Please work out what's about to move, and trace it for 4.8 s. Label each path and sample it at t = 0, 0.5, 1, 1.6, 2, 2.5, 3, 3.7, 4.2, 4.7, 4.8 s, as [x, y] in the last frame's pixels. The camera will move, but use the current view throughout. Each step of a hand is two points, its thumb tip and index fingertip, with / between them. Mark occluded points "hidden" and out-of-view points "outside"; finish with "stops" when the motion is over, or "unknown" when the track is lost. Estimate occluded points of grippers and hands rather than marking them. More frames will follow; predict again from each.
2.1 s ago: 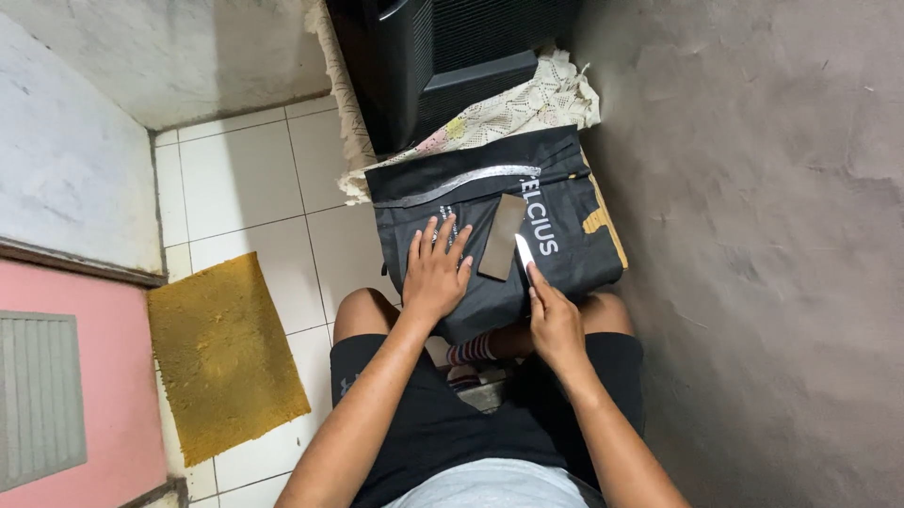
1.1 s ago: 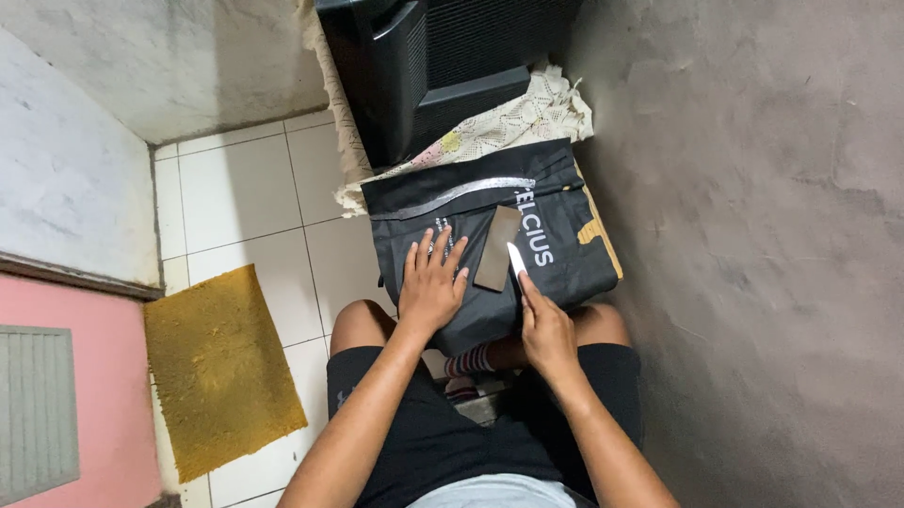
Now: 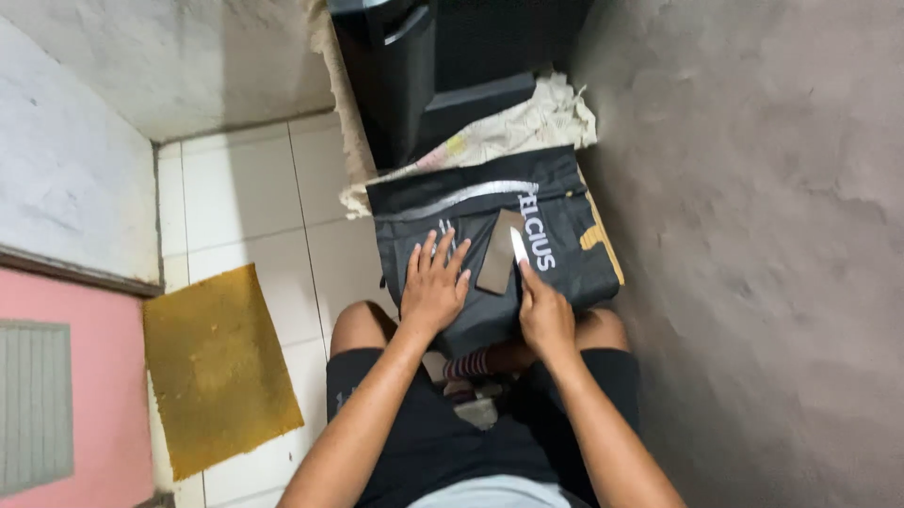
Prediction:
small knife with green handle: [524, 262] [528, 253] [524, 260] [526, 270] [519, 263] [528, 232] [521, 273] [518, 252] [521, 228] [526, 259] [524, 263]
right hand: [528, 288]/[519, 262] [533, 279]/[526, 251] [528, 291]/[519, 260] [531, 299]/[524, 268] [526, 295]/[517, 263] [530, 261]/[530, 229] [525, 303]/[520, 273] [523, 284]/[516, 257] [525, 259]/[521, 230] [533, 288]/[526, 260] [532, 291]/[524, 263]

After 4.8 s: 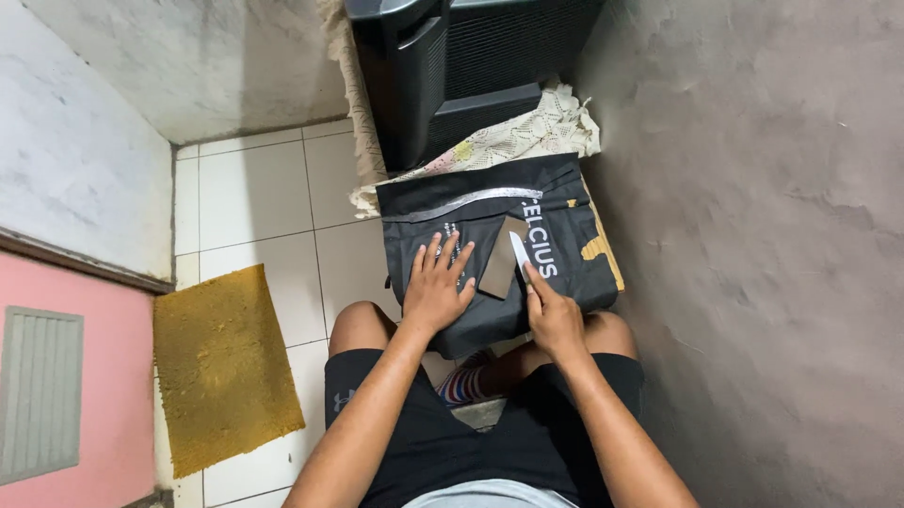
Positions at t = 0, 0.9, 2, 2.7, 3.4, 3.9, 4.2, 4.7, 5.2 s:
small knife with green handle: [525, 265] [523, 260] [524, 251] [526, 241] [524, 234] [522, 272] [522, 240] [523, 277] [523, 240]
right hand: [533, 293]/[526, 266] [527, 286]/[521, 262] [530, 276]/[524, 253] [529, 264]/[525, 241] [525, 255]/[520, 234] [525, 302]/[520, 275] [523, 263]/[517, 239] [530, 307]/[525, 282] [526, 263]/[521, 239]

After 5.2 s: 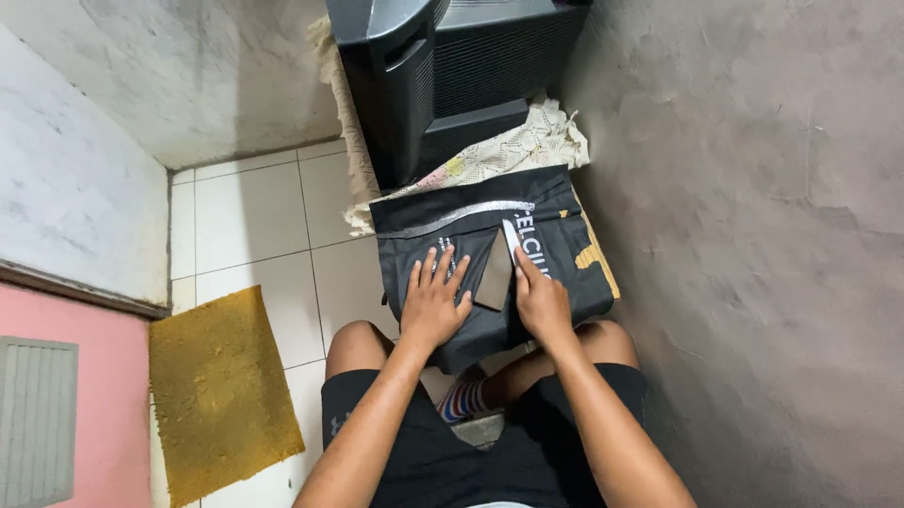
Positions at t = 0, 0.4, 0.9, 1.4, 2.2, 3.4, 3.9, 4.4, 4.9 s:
small knife with green handle: [517, 251] [519, 297] [519, 251] [518, 282] [519, 292] [513, 264] [518, 247] [516, 271] [516, 239]
right hand: [520, 274]/[515, 250] [527, 330]/[521, 300] [522, 272]/[516, 250] [526, 312]/[519, 287] [527, 324]/[522, 295] [514, 291]/[510, 268] [520, 273]/[517, 250] [519, 301]/[514, 274] [517, 259]/[513, 237]

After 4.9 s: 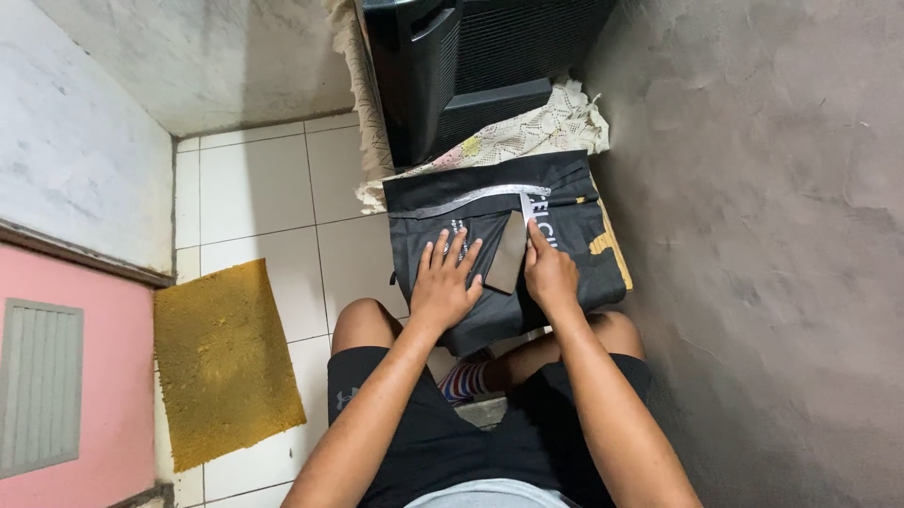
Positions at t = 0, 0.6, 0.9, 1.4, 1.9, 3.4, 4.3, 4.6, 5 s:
small knife with green handle: [531, 224] [531, 266] [531, 233] [539, 277] [531, 243] [529, 263] [529, 241] [530, 281] [528, 235]
right hand: [531, 245]/[528, 222] [537, 298]/[532, 270] [533, 258]/[525, 233] [549, 308]/[541, 277] [535, 267]/[526, 244] [536, 289]/[530, 261] [533, 263]/[527, 238] [536, 309]/[531, 281] [528, 255]/[523, 235]

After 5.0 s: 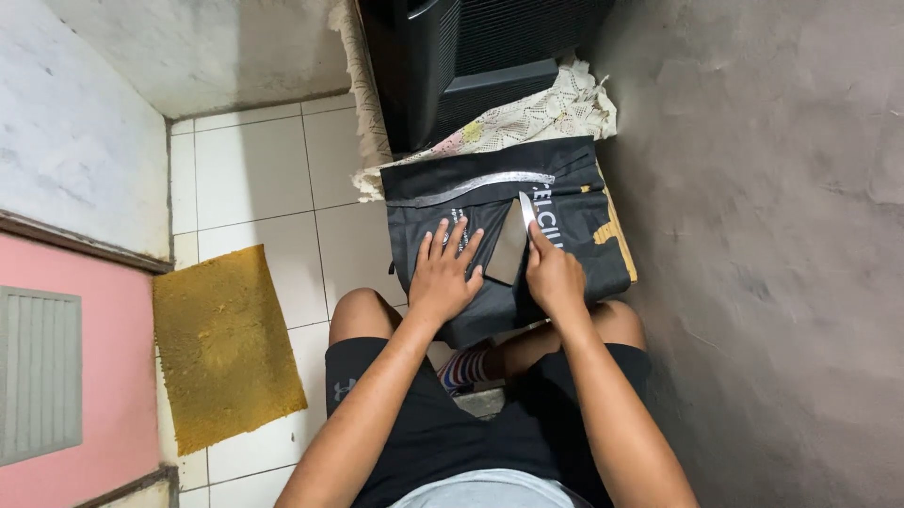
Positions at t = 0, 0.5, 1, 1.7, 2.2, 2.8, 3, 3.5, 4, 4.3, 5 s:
small knife with green handle: [533, 224] [540, 269] [533, 227] [533, 266] [537, 223] [529, 240] [531, 223] [544, 238] [536, 255] [536, 221] [535, 237]
right hand: [532, 245]/[527, 224] [550, 302]/[543, 270] [536, 249]/[530, 227] [540, 294]/[535, 268] [542, 241]/[536, 218] [534, 268]/[528, 243] [534, 245]/[527, 222] [549, 266]/[546, 235] [542, 286]/[536, 259] [539, 244]/[533, 220] [537, 264]/[531, 238]

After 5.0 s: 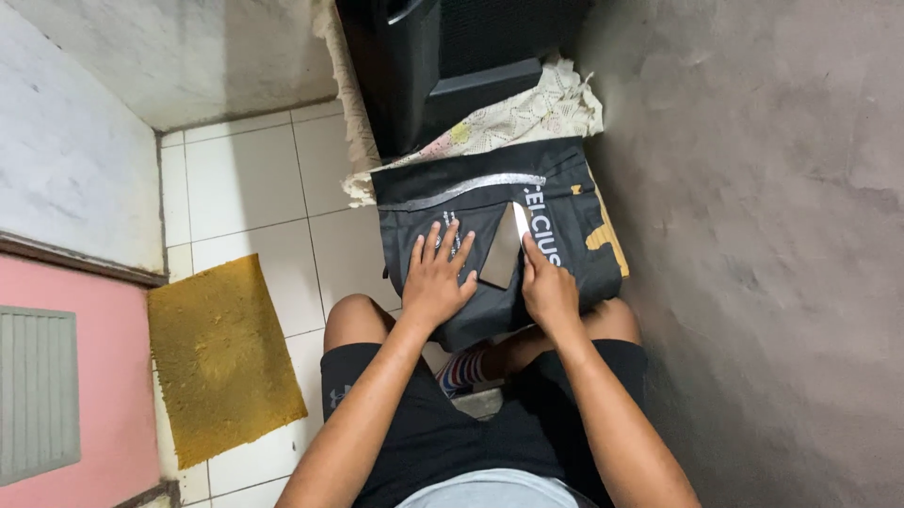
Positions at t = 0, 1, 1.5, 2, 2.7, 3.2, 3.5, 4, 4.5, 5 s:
small knife with green handle: [525, 236] [619, 292] [620, 283] [615, 282] [605, 291] [605, 294] [618, 297] [620, 298] [554, 301] [514, 300]
left hand: [473, 277]/[472, 236] [571, 295]/[587, 263] [571, 294]/[585, 264] [570, 288]/[582, 257] [571, 285]/[578, 256] [568, 286]/[576, 244] [569, 287]/[575, 242] [568, 284]/[573, 242] [541, 267]/[541, 253] [490, 263]/[489, 257]
right hand: [529, 262]/[522, 237] [622, 305]/[608, 285] [623, 294]/[622, 269] [617, 296]/[618, 273] [603, 320]/[602, 293] [612, 302]/[610, 287] [627, 309]/[621, 291] [627, 309]/[625, 294] [564, 302]/[551, 292] [502, 309]/[507, 285]

